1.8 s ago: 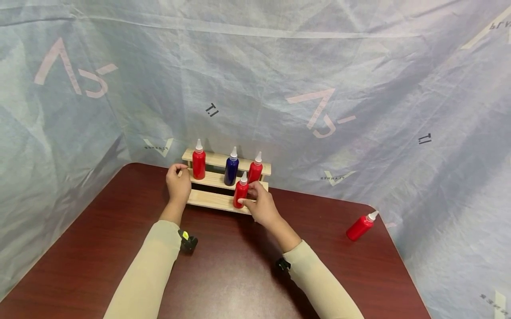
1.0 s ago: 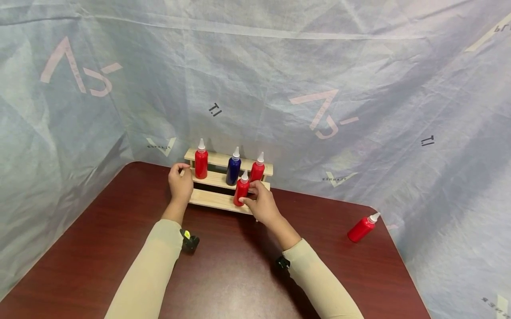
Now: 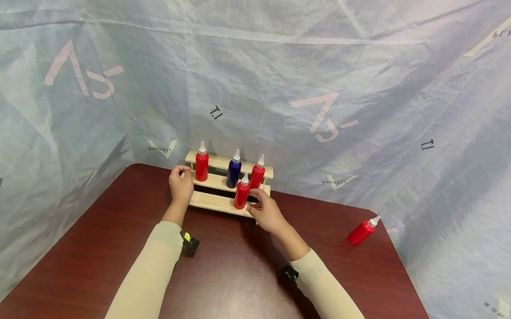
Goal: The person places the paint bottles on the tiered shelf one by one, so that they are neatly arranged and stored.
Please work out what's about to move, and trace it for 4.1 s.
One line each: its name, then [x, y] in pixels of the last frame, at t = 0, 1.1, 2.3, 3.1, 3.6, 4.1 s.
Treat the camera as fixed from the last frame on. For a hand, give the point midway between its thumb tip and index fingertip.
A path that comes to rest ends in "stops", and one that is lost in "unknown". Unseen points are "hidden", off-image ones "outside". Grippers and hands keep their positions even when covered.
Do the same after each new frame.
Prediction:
right hand: [250, 199] [264, 206] [288, 202] [316, 199] [333, 201] [347, 206]

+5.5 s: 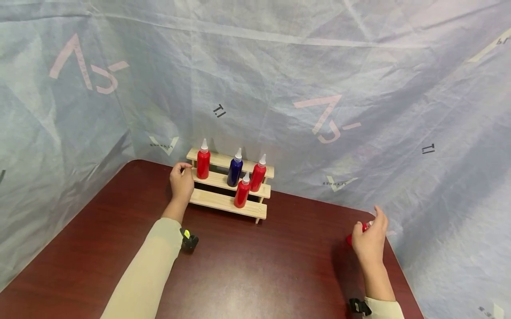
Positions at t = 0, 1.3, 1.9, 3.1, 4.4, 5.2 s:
red paint bottle with white nozzle: [360, 233] [357, 232] [345, 227] [325, 225] [296, 227] [289, 228]
right hand: [372, 213] [356, 222] [346, 215] [323, 216] [295, 221] [287, 223]

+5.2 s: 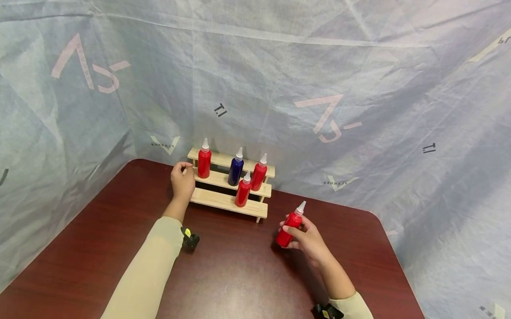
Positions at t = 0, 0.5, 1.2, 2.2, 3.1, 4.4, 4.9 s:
red paint bottle with white nozzle: [290, 227] [283, 226] [273, 226] [248, 225] [227, 216] [213, 192] [211, 188]
right hand: [287, 222] [280, 221] [270, 222] [249, 220] [227, 210] [214, 186] [211, 184]

